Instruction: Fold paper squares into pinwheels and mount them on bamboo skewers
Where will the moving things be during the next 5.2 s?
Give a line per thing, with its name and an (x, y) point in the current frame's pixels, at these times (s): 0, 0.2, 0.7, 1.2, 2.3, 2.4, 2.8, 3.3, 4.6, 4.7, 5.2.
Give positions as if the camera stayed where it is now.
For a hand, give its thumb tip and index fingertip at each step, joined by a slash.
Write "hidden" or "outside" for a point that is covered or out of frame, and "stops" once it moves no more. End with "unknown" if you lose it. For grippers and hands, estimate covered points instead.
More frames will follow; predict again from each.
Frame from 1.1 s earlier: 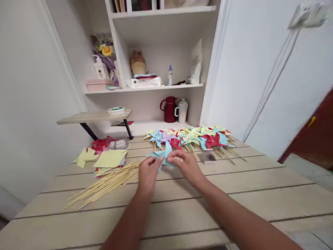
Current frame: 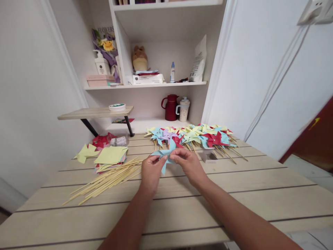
right hand: (171, 157)/(172, 158) (170, 157)/(172, 159) (171, 155)/(171, 157) (171, 156)/(171, 160) (171, 156)/(171, 159) (172, 156)/(172, 159) (172, 156)/(173, 160) (172, 155)/(173, 159) (173, 155)/(176, 143) (172, 155)/(174, 142) (173, 154)/(173, 145)

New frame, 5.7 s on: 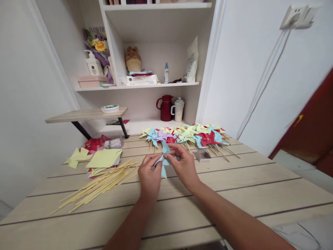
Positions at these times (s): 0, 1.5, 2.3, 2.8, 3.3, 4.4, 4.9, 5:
light blue paper pinwheel: (164, 157) (162, 161) (166, 158) (168, 160) (166, 163) (169, 160) stops
left hand: (163, 159)/(164, 156) (157, 160)/(160, 154) (156, 162)/(163, 160) (157, 163)/(164, 160) (157, 163)/(163, 158) (159, 164)/(168, 159) stops
right hand: (166, 155)/(167, 147) (170, 157)/(170, 158) (169, 155)/(164, 148) (171, 156)/(167, 157) (173, 158)/(166, 159) (172, 158)/(168, 153) (172, 158)/(168, 158) (173, 158)/(168, 153)

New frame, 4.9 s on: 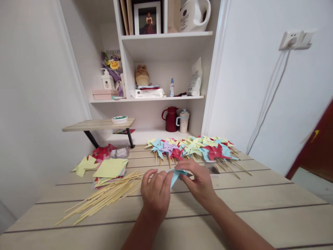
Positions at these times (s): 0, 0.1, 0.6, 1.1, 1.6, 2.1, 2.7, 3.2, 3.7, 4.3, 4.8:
light blue paper pinwheel: (176, 176) (176, 175) (177, 175) (177, 176) (177, 177) (176, 175) (175, 175) (178, 176) (178, 176) (170, 172) (173, 175)
left hand: (167, 177)/(175, 173) (167, 177)/(174, 173) (168, 177)/(175, 173) (166, 176)/(174, 174) (167, 176)/(174, 174) (164, 173)/(172, 171) (168, 173)/(173, 173) (169, 174)/(174, 174) (169, 175)/(174, 174) (169, 170)/(169, 171) (174, 173)/(173, 177)
right hand: (180, 172)/(176, 171) (180, 171)/(176, 166) (180, 170)/(175, 172) (181, 170)/(176, 174) (182, 172)/(176, 173) (183, 171)/(176, 173) (181, 170)/(176, 172) (180, 171)/(177, 173) (178, 172)/(175, 173) (177, 163)/(174, 168) (174, 170)/(176, 169)

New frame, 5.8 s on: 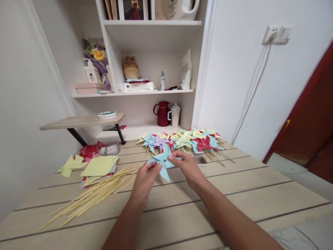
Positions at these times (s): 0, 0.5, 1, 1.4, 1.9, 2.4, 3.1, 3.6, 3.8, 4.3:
light blue paper pinwheel: (164, 161) (164, 162) (163, 162) (164, 163) (167, 172) (167, 174) (181, 151) (180, 151) (178, 152) (170, 157)
left hand: (163, 164)/(163, 162) (163, 164)/(159, 162) (163, 165)/(161, 164) (162, 165)/(162, 166) (158, 171)/(165, 167) (159, 170)/(166, 168) (154, 166)/(154, 157) (121, 181)/(124, 182) (128, 182)/(127, 185) (140, 180)/(142, 183)
right hand: (169, 157)/(172, 161) (168, 157)/(171, 161) (167, 159)/(169, 162) (166, 163)/(168, 161) (171, 164)/(167, 161) (169, 166)/(167, 168) (179, 151)/(181, 150) (178, 151)/(180, 148) (176, 152)/(178, 150) (169, 156)/(171, 155)

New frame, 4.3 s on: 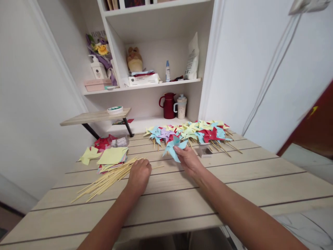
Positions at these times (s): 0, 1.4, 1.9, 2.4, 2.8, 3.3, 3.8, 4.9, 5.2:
light blue paper pinwheel: (175, 147) (177, 158) (173, 152) (176, 148) (171, 166) (176, 165) stops
bamboo skewer: (155, 168) (154, 160) (160, 165) (155, 163) (160, 160) (168, 155) (170, 158) stops
left hand: (148, 168)/(149, 170) (156, 151)/(159, 152) (148, 155)/(155, 158) (155, 153)/(157, 159) (154, 152)/(158, 157) (164, 161)/(168, 160) (162, 163)/(169, 160) (162, 165)/(169, 160) (165, 165)/(171, 165)
right hand: (173, 146)/(175, 146) (178, 152)/(178, 155) (172, 149)/(173, 149) (177, 146)/(177, 145) (175, 158)/(172, 160) (181, 157)/(178, 157) stops

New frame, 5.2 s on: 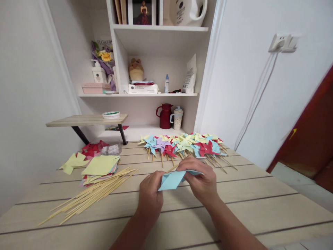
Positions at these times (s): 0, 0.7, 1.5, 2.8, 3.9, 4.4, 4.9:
light blue paper pinwheel: (175, 178) (176, 178) (176, 178) (179, 174) (155, 152) (153, 153) (144, 152)
bamboo skewer: (170, 170) (171, 170) hidden (165, 172) (152, 168) (153, 179) (149, 176)
left hand: (161, 180)/(167, 180) (160, 181)/(167, 181) (158, 177)/(163, 177) (158, 172)/(165, 173) (156, 167)/(158, 171) (158, 170)/(157, 171) (151, 167)/(150, 166)
right hand: (181, 170)/(178, 171) (181, 169)/(178, 170) (180, 169)/(179, 171) (185, 167)/(182, 166) (200, 151)/(199, 142) (172, 159)/(174, 164) (155, 177)/(156, 182)

